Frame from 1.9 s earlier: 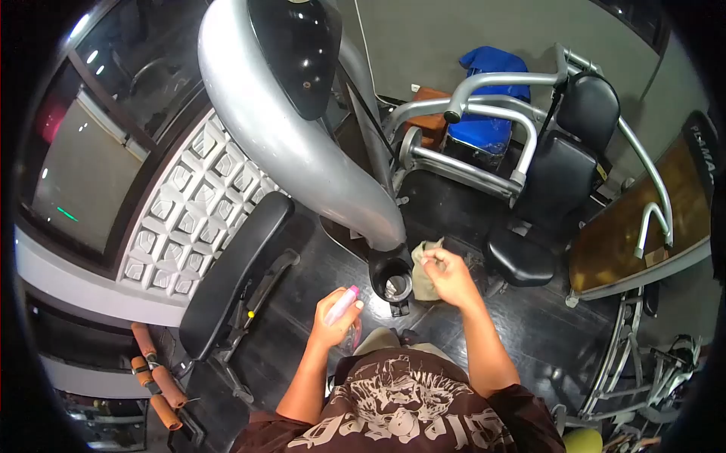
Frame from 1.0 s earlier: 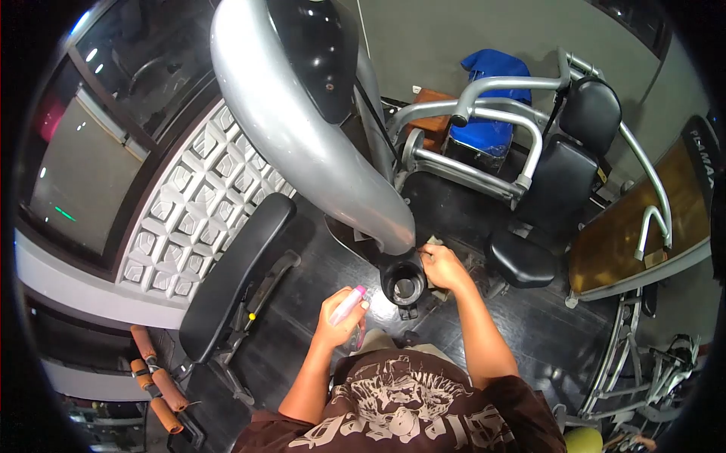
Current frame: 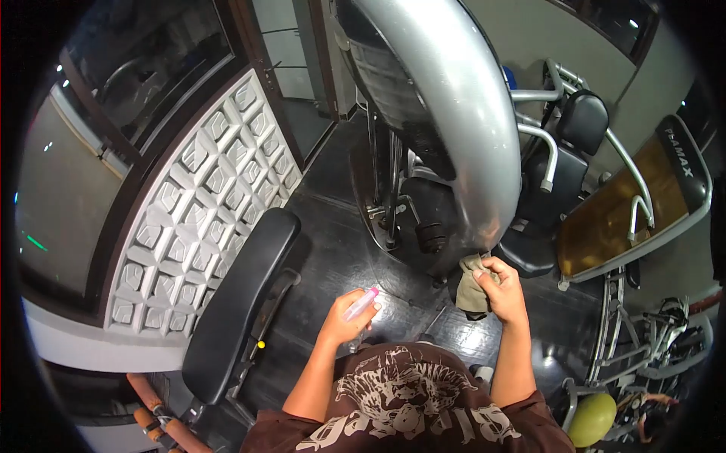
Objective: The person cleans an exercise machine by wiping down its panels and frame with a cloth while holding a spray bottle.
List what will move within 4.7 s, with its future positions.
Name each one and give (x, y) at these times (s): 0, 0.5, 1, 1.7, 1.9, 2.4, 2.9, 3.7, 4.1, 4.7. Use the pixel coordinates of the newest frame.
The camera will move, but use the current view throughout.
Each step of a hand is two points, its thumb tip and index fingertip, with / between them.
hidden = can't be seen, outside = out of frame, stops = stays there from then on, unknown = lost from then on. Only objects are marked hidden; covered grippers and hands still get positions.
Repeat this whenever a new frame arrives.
spray bottle with pink nozzle: (362, 305) (351, 303) (382, 288) (361, 269) (345, 266) (318, 251) (314, 247) (309, 242) (309, 243) (310, 248)
olive green cloth: (472, 284) (427, 319) (416, 315) (421, 283) (426, 272) (418, 273) (417, 271) (428, 265) (422, 272) (417, 274)
left hand: (378, 307)/(372, 311) (368, 308)/(362, 311) (397, 291)/(388, 294) (373, 277)/(363, 275) (353, 275)/(347, 273) (329, 259)/(323, 262) (323, 255)/(318, 258) (317, 249)/(314, 250) (318, 252)/(315, 253) (320, 255)/(316, 257)
right hand: (476, 273)/(473, 269) (430, 301)/(429, 298) (429, 297)/(416, 296) (442, 275)/(433, 268) (447, 266)/(436, 255) (440, 267)/(431, 255) (440, 269)/(431, 256) (448, 266)/(441, 252) (446, 272)/(439, 259) (441, 272)/(433, 260)

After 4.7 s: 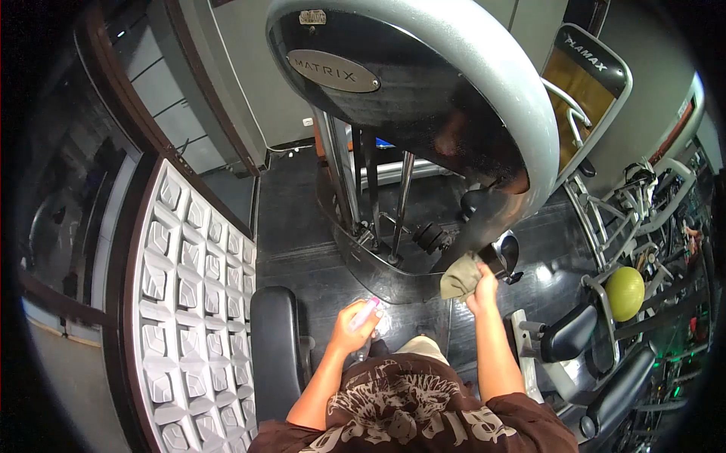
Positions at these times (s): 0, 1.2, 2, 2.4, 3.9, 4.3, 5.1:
olive green cloth: (459, 276) (458, 271) (450, 272) (458, 260) (448, 267) (442, 270) (446, 263)
right hand: (479, 262)/(465, 257) (476, 257)/(461, 252) (464, 257)/(451, 254) (479, 247)/(462, 241) (467, 250)/(452, 246) (457, 252)/(444, 250) (467, 247)/(454, 242)

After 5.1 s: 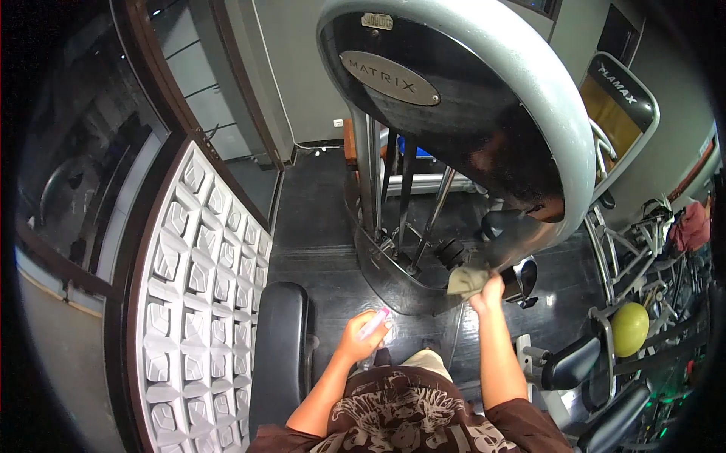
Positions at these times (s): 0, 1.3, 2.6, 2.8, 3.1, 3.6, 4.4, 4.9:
spray bottle with pink nozzle: (374, 325) (381, 320) (352, 329) (354, 326) (350, 323) (373, 307) (356, 319) (346, 319)
olive green cloth: (466, 281) (485, 241) (487, 236) (493, 235) (478, 253) (496, 240) (486, 238) (476, 250)
left hand: (388, 326)/(385, 330) (395, 323)/(392, 326) (366, 328)/(365, 332) (368, 326)/(366, 329) (363, 323)/(361, 326) (387, 309)/(383, 313) (372, 316)/(369, 320) (362, 317)/(361, 320)
right hand: (488, 267)/(476, 261) (460, 254)/(465, 244) (463, 247)/(469, 241) (471, 249)/(476, 240) (452, 266)/(455, 261) (465, 257)/(470, 249) (464, 253)/(466, 252) (455, 268)/(456, 265)

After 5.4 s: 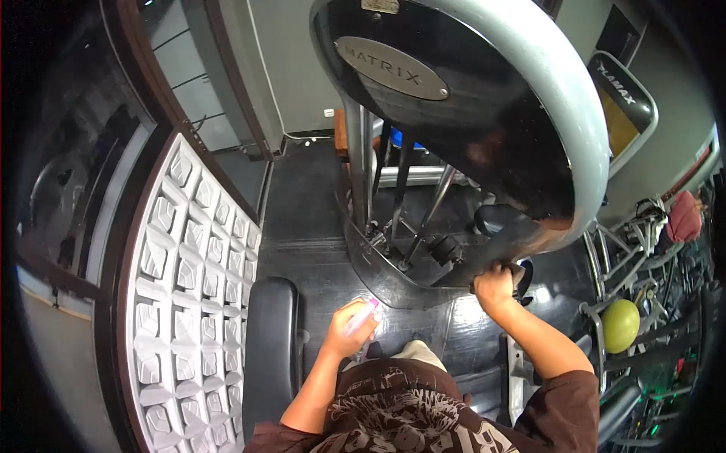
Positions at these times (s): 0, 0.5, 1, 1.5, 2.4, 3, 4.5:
spray bottle with pink nozzle: (360, 318) (371, 328) (363, 331) (367, 329) (369, 327) (381, 328) (364, 334)
olive green cloth: (513, 273) (470, 289) (491, 285) (484, 281) (449, 297) (436, 308) (457, 300)
left hand: (377, 318)/(375, 322) (387, 329)/(385, 333) (376, 333)/(376, 336) (381, 332)/(379, 336) (384, 329)/(382, 330) (396, 331)/(393, 332) (379, 334)/(377, 334)
right hand: (480, 285)/(484, 283) (486, 281)/(477, 273) (518, 276)/(505, 264) (502, 275)/(494, 267) (457, 295)/(461, 287) (438, 302)/(444, 292) (468, 292)/(477, 289)

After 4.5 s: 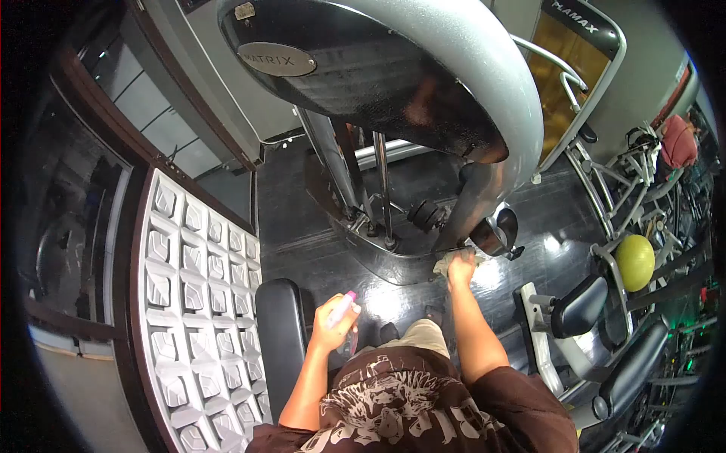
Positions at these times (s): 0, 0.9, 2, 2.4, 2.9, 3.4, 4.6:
spray bottle with pink nozzle: (343, 313) (351, 308) (355, 310) (361, 311) (354, 314) (353, 315) (360, 321)
left hand: (357, 310)/(356, 311) (366, 307)/(363, 308) (370, 307)/(367, 308) (376, 309)/(374, 309) (369, 311)/(367, 312) (369, 313)/(366, 314) (375, 317)/(372, 318)

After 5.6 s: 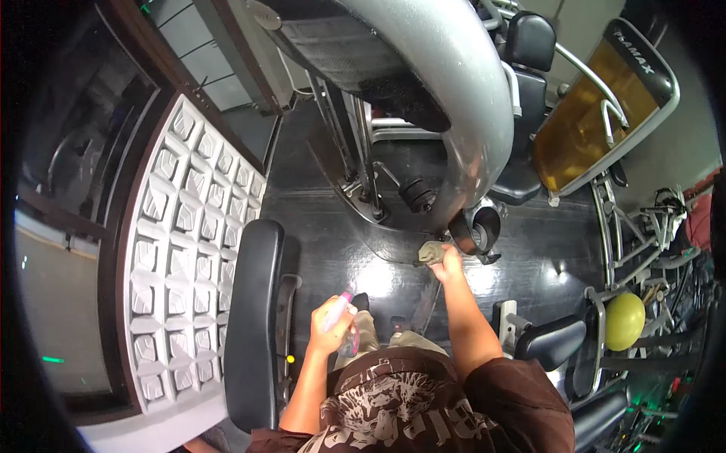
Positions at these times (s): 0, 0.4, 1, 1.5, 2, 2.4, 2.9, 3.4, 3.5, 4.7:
spray bottle with pink nozzle: (339, 314) (338, 335) (343, 328) (348, 331) (347, 334) (342, 334) (344, 332) (341, 335) stops
olive green cloth: (431, 253) (438, 268) (438, 263) (439, 266) (438, 270) (440, 267) (435, 266) (434, 260) (434, 264) (433, 271)
left hand: (353, 312)/(351, 312) (353, 330)/(352, 331) (358, 321)/(357, 323) (363, 324)/(362, 325) (361, 328)/(360, 330) (355, 328)/(354, 330) (358, 328)/(356, 329) (354, 327)/(354, 330) stops
right hand: (442, 246)/(437, 243) (442, 260)/(437, 254) (443, 254)/(435, 250) (445, 258)/(438, 252) (445, 262)/(438, 253) (447, 262)/(443, 248) (440, 261)/(442, 244) (440, 252)/(437, 241) (442, 259)/(442, 244) (439, 263)/(435, 253)

